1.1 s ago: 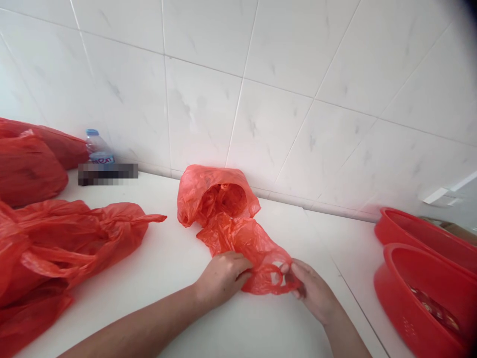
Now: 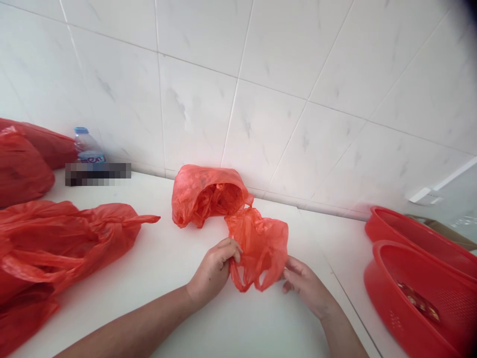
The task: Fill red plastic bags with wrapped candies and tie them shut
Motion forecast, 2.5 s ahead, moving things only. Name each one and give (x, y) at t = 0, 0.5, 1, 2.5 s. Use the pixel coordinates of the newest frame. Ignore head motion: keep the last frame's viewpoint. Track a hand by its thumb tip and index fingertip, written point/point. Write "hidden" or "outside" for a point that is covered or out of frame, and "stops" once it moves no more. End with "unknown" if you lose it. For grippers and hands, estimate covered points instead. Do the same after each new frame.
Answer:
red plastic bag: (257, 249) (264, 256) (272, 255) (263, 271)
left hand: (225, 262)/(238, 268) (235, 286)/(246, 302) (239, 295)/(247, 308) (235, 241)/(231, 250)
right hand: (282, 268)/(274, 258) (284, 260)/(284, 259) (319, 245)/(306, 243) (308, 255)/(308, 270)

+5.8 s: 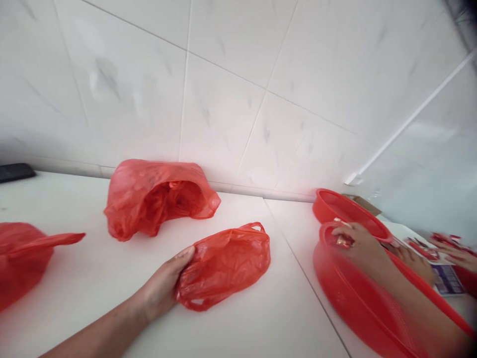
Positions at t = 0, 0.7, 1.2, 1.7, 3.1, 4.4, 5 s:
red plastic bag: (225, 265) (220, 262) (219, 262) (219, 263) (235, 232) (275, 327) (268, 300)
handful of wrapped candies: (344, 239) (226, 251) (226, 251) (226, 251) (232, 243) hidden hidden
left hand: (199, 247)/(212, 243) (195, 246)/(210, 242) (197, 248)/(209, 240) (198, 248)/(210, 241) (189, 234)/(184, 203) (267, 219)/(271, 225) (260, 246)/(260, 257)
right hand: (337, 234)/(338, 229) (278, 234)/(269, 228) unknown

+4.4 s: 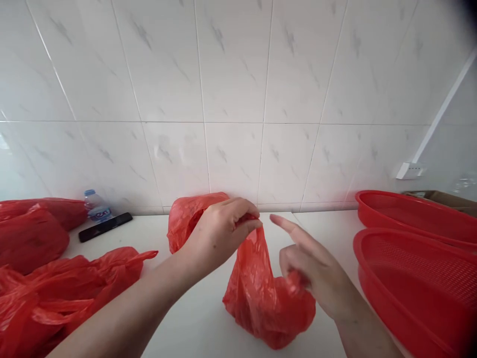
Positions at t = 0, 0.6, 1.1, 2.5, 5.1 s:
red plastic bag: (267, 296) (273, 289) (265, 295) (263, 298) hidden
left hand: (256, 221)/(258, 225) (264, 246)/(264, 255) (263, 253)/(259, 258) unknown
right hand: (283, 242)/(274, 219) (278, 234)/(269, 245) (274, 255)/(265, 243) (263, 289)/(260, 267) (274, 272)/(271, 271)

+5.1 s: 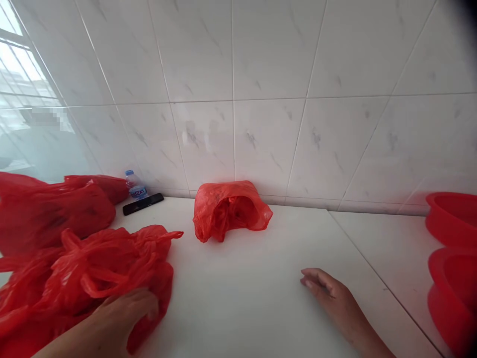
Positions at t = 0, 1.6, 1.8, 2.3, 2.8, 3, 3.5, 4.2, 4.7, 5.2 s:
red plastic bag: hidden (295, 296) (298, 299) (299, 281) (285, 309) (270, 307) (282, 330) (281, 320) (288, 318) (274, 327)
right hand: (307, 278)/(301, 274) (297, 285)/(287, 275) (297, 294)/(288, 277) (337, 271)/(329, 266) (332, 274)/(334, 285) (334, 290)/(325, 285) (314, 300)/(316, 294) (347, 298)/(353, 315) (348, 295)/(344, 302) (325, 318)/(311, 298)

